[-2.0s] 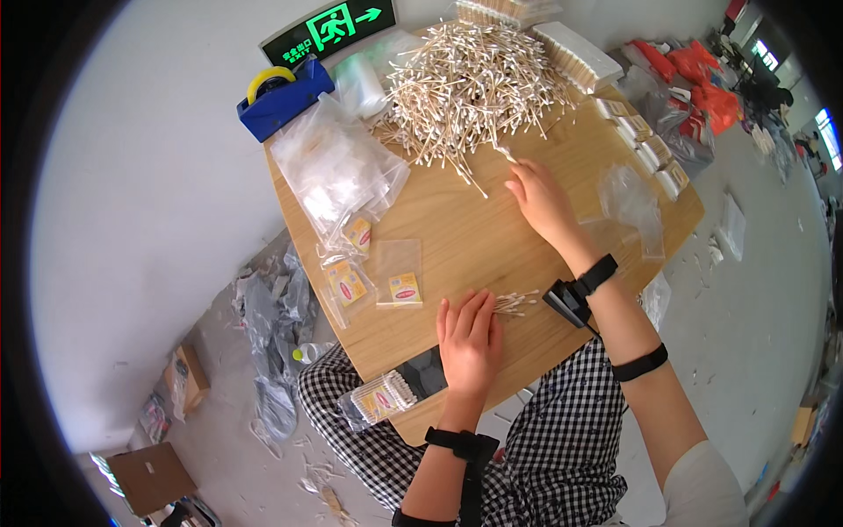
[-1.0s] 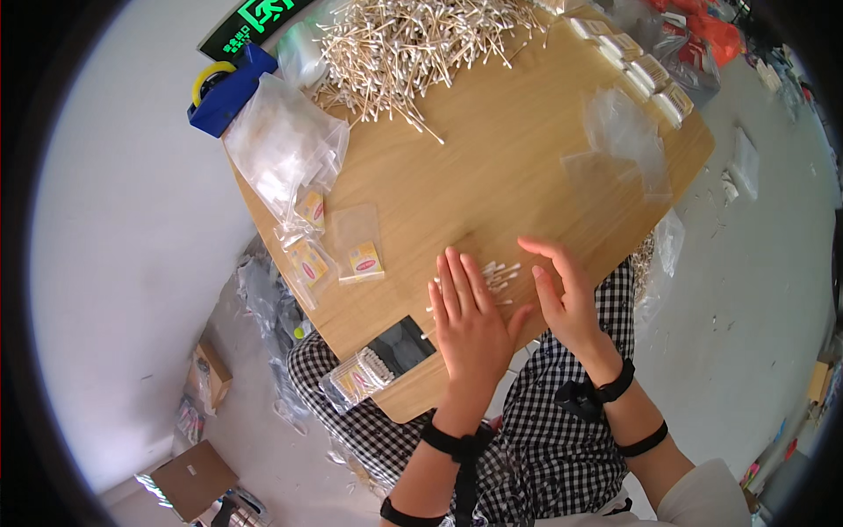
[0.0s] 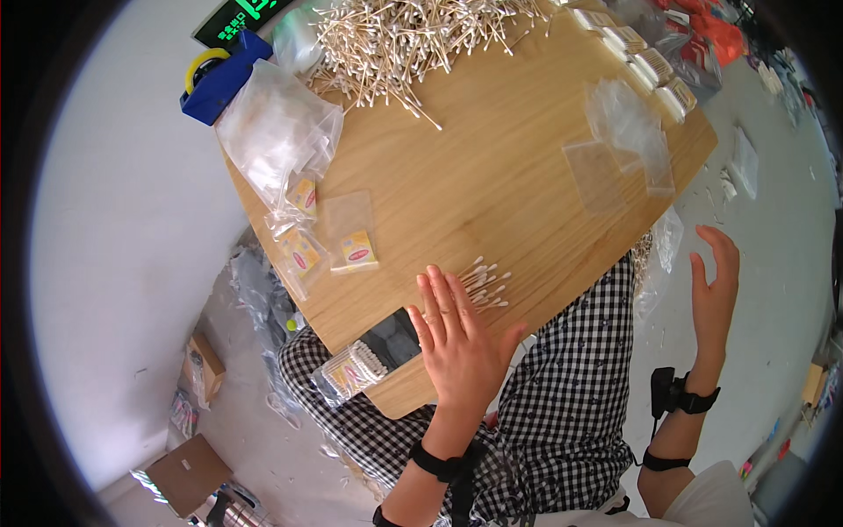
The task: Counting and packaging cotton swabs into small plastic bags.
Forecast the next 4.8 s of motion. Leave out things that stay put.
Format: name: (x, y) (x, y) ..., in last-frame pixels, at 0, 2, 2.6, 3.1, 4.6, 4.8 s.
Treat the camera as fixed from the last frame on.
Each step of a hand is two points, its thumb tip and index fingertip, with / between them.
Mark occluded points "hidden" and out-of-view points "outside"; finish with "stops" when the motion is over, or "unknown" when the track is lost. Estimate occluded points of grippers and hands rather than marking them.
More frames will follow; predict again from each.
row of wooden cotton swabs: (474, 290) (468, 295) (469, 285) (467, 289) (460, 290) (455, 288)
left hand: (520, 324)/(446, 276) (495, 332)/(463, 299) (526, 311)/(452, 270) (528, 310)/(451, 270) (387, 362)/(367, 313) (484, 325)/(420, 293)
right hand: (701, 252)/(703, 232) (542, 281)/(563, 228) (498, 275)/(497, 271) (537, 261)/(542, 261) (480, 330)/(472, 261) (485, 297)/(474, 247)

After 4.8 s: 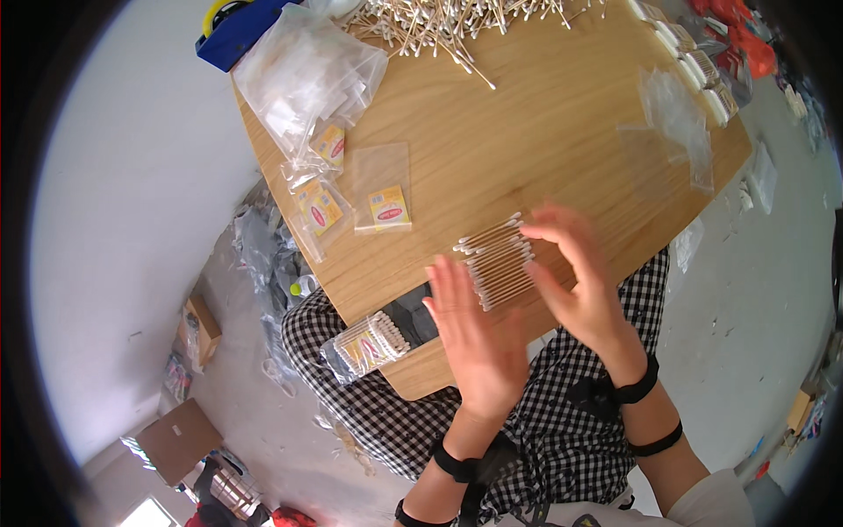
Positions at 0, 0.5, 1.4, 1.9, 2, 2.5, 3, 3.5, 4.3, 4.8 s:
row of wooden cotton swabs: (497, 262) (503, 257) (503, 255) (496, 243) (496, 242) (498, 261) (496, 271) (494, 273) (497, 270) (498, 267)
left hand: (523, 306)/(458, 264) (576, 317)/(512, 268) (575, 315)/(511, 266) (571, 296)/(492, 238) (561, 282)/(480, 220) (418, 293)/(388, 229) (423, 296)/(406, 227) (412, 338)/(389, 262) (561, 305)/(487, 244) unknown
right hand: (526, 275)/(525, 219) (518, 245)/(528, 247) (522, 257)/(525, 251) (692, 259)/(688, 247) (698, 262)/(696, 241) (562, 200)/(517, 167) (571, 219)/(515, 180) (595, 255)/(542, 193) (559, 278)/(554, 294) (557, 273)/(548, 286)

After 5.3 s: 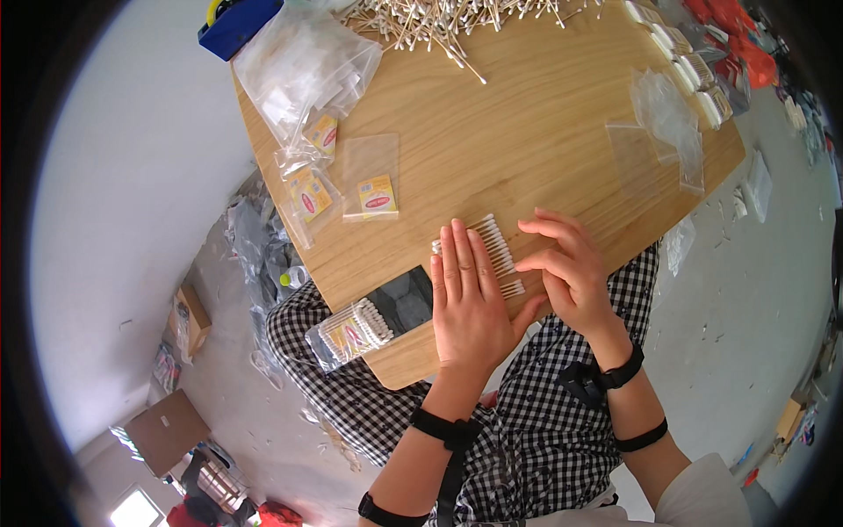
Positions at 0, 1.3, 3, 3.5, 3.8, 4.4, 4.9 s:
small bunch of cotton swabs: hidden hidden hidden hidden (463, 220) (485, 190) (485, 190)
right hand: (543, 264)/(530, 269) (544, 259)/(530, 263) (534, 235)/(516, 233) (520, 231)/(514, 229) (505, 208)/(506, 202) (536, 252)/(541, 248) (516, 258)/(524, 255)

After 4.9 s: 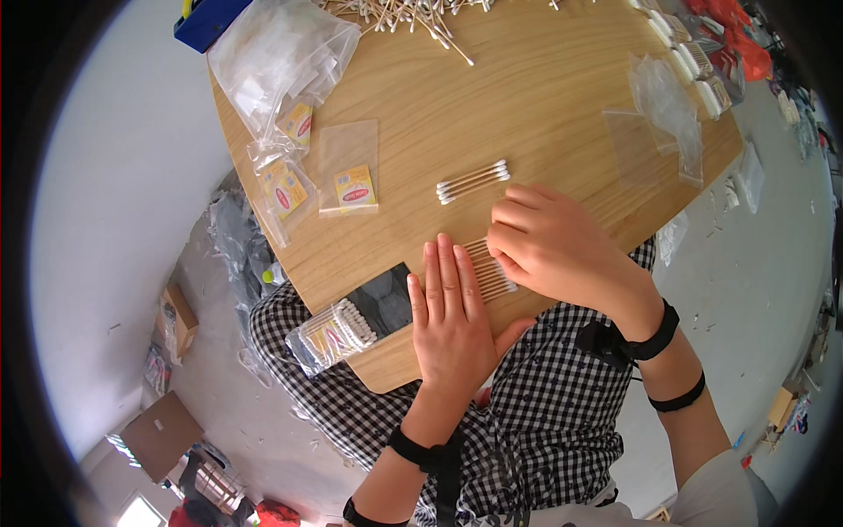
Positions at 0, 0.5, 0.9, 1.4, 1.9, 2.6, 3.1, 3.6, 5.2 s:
right hand: (505, 252)/(514, 250) (661, 270)/(662, 261) (654, 267)/(657, 261) (510, 273)/(516, 270) (682, 279)/(685, 269) (510, 197)/(506, 196) (559, 253)/(541, 246) (542, 281)/(526, 291) (533, 256)/(508, 250)

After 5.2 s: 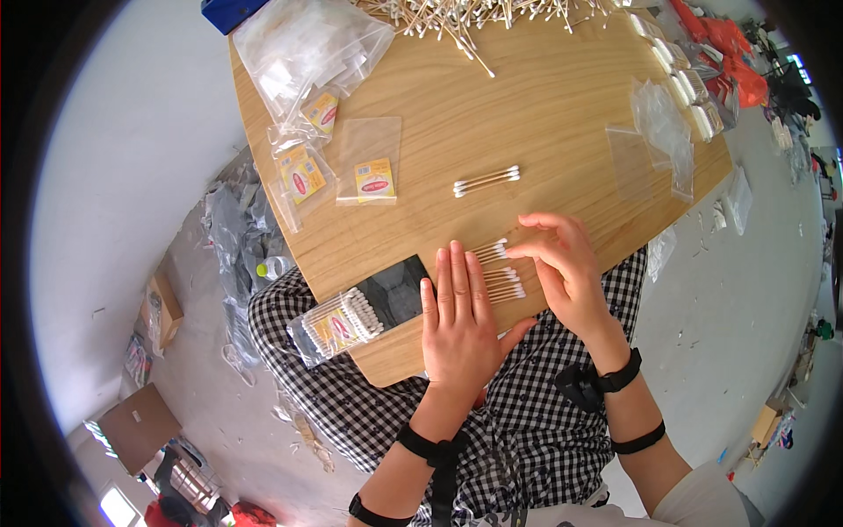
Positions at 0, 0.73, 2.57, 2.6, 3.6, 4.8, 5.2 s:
row of wooden cotton swabs: (489, 274) (490, 273) (400, 296) (396, 296) (382, 302) hidden hidden
small labeled plastic bag of cotton swabs: (336, 325) (336, 325) (331, 330) (329, 330) (364, 315) (345, 322) (342, 325)
right hand: (538, 259)/(517, 252) (532, 252)/(510, 244) (414, 255)/(404, 205) (409, 254)/(399, 205) (403, 249)/(369, 210) (356, 274)/(345, 222) (335, 304)/(322, 255)

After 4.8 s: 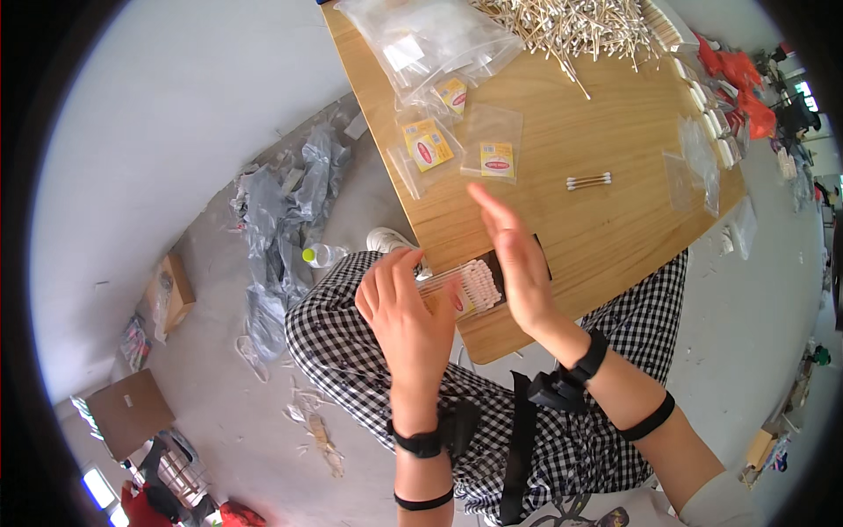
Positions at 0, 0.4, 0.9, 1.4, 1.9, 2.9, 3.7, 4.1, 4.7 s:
small labeled plastic bag of cotton swabs: (457, 294) (450, 299) (427, 298) (525, 339) (593, 273) (586, 273) (585, 267) (579, 276) (577, 281)
left hand: (449, 282)/(424, 257) (470, 316)/(451, 264) (432, 292)/(409, 273) (525, 339)/(522, 316) (589, 263)/(590, 256) (573, 269)/(577, 261) (571, 271)/(582, 256) (573, 272)/(577, 261) (576, 280)/(583, 270)
right hand: (494, 241)/(474, 195) (478, 264)/(438, 226) (502, 260)/(481, 225) (581, 313)/(511, 300) (612, 255)/(578, 248) (607, 250)/(567, 250) (592, 271)/(576, 250) (593, 267)/(588, 262) (597, 269)/(590, 269)

